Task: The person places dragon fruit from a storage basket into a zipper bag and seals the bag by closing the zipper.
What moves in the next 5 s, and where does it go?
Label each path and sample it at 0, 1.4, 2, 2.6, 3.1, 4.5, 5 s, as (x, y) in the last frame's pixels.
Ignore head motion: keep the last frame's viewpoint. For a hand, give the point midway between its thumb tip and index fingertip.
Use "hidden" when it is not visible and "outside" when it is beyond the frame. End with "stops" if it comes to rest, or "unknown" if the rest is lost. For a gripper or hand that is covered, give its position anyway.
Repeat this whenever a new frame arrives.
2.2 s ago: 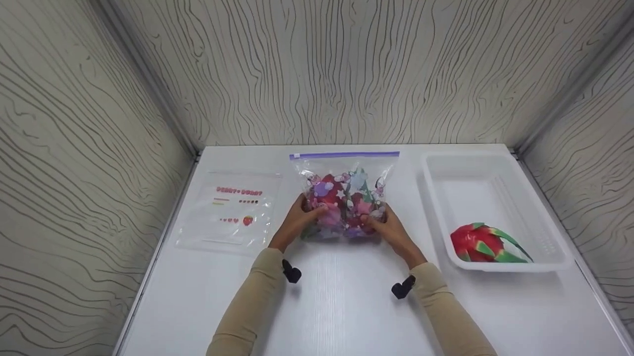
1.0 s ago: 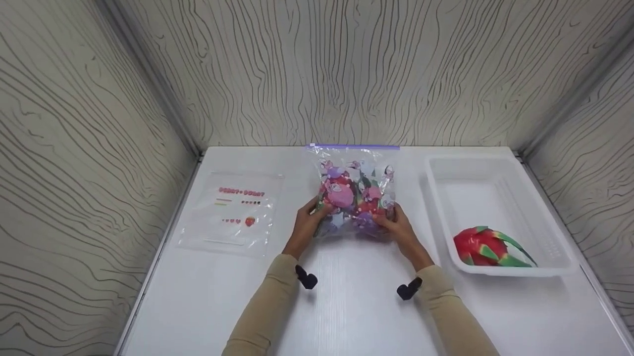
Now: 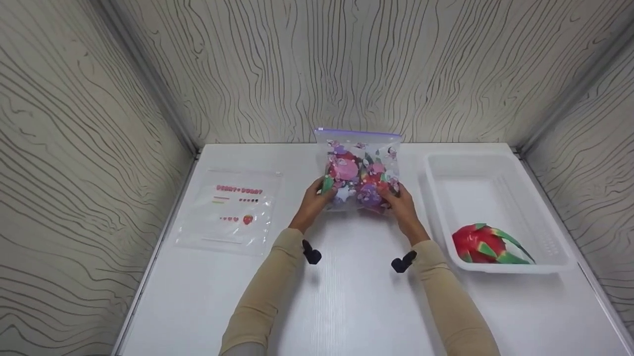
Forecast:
left hand: (339, 191) (339, 190) (338, 193) (335, 193) (333, 194) (289, 198) (262, 200)
right hand: (392, 190) (394, 183) (391, 186) (393, 186) (396, 184) (360, 198) (339, 205)

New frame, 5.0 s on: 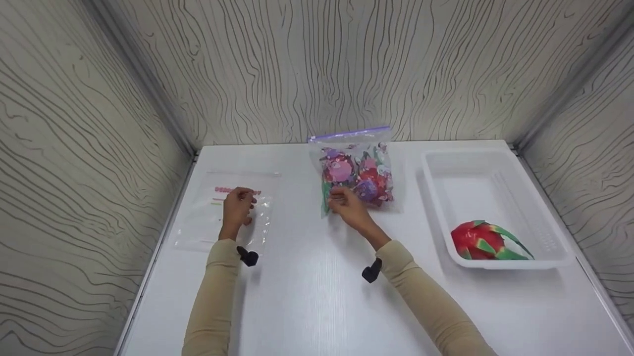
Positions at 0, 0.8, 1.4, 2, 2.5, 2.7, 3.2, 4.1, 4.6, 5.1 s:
clear zipper bag with strawberry print: (228, 211) (228, 211) (230, 211) (237, 209) (244, 206) (246, 207) (254, 210) (258, 211) (259, 207) (264, 205)
left hand: (261, 201) (232, 209) (222, 216) (219, 223) (221, 223) (220, 223) (220, 224) (225, 221) (227, 219) (230, 215)
right hand: (337, 205) (313, 213) (301, 218) (295, 224) (295, 225) (295, 226) (301, 224) (307, 224) (311, 223) (316, 220)

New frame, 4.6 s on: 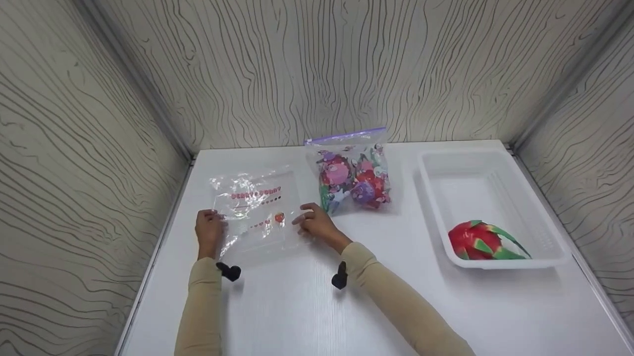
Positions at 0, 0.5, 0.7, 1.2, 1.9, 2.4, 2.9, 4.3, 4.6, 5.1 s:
clear zipper bag with strawberry print: (257, 211) (261, 209) (265, 207) (274, 202) (286, 199) (291, 198) (293, 198) (313, 194) stops
left hand: (225, 223) (228, 219) (230, 216) (238, 207) (251, 198) (255, 193) (259, 190) (277, 169) (292, 172) (320, 172)
right hand: (309, 225) (313, 222) (315, 222) (319, 211) (332, 206) (338, 199) (339, 192) (344, 185) stops

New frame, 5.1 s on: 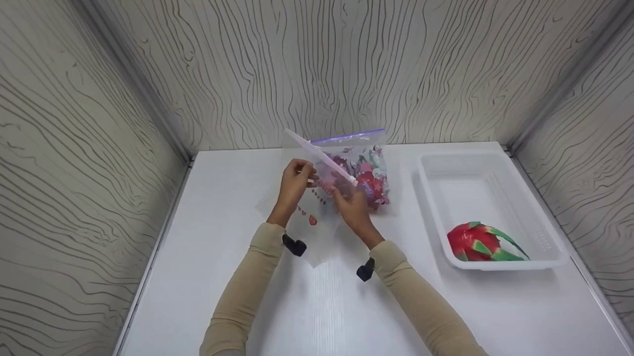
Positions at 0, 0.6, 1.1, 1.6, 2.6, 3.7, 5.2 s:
left hand: (319, 173) (324, 174) (320, 177) (320, 176) (336, 187) (314, 194) (301, 191)
right hand: (339, 188) (341, 196) (332, 200) (346, 196) (337, 189) (346, 200) (346, 200)

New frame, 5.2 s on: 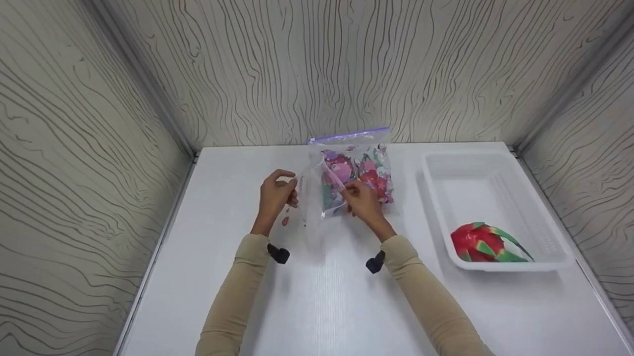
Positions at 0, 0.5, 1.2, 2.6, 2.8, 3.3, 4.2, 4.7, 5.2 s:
right hand: (349, 198) (348, 196) (357, 188) (383, 181) (387, 181) (401, 179) (430, 185) (442, 191) (451, 198)

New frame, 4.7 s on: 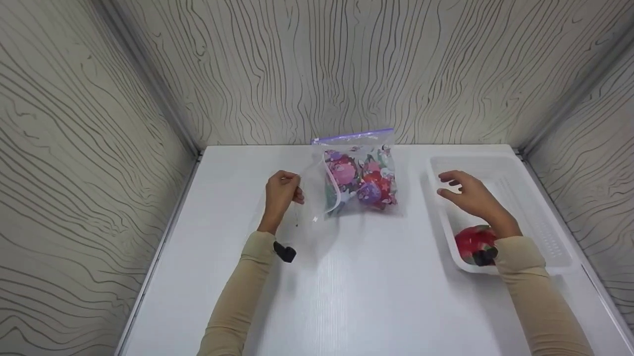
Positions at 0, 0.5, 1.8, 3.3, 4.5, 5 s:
right hand: (446, 193) (455, 201) (462, 228) (471, 230) (483, 233) (479, 237)

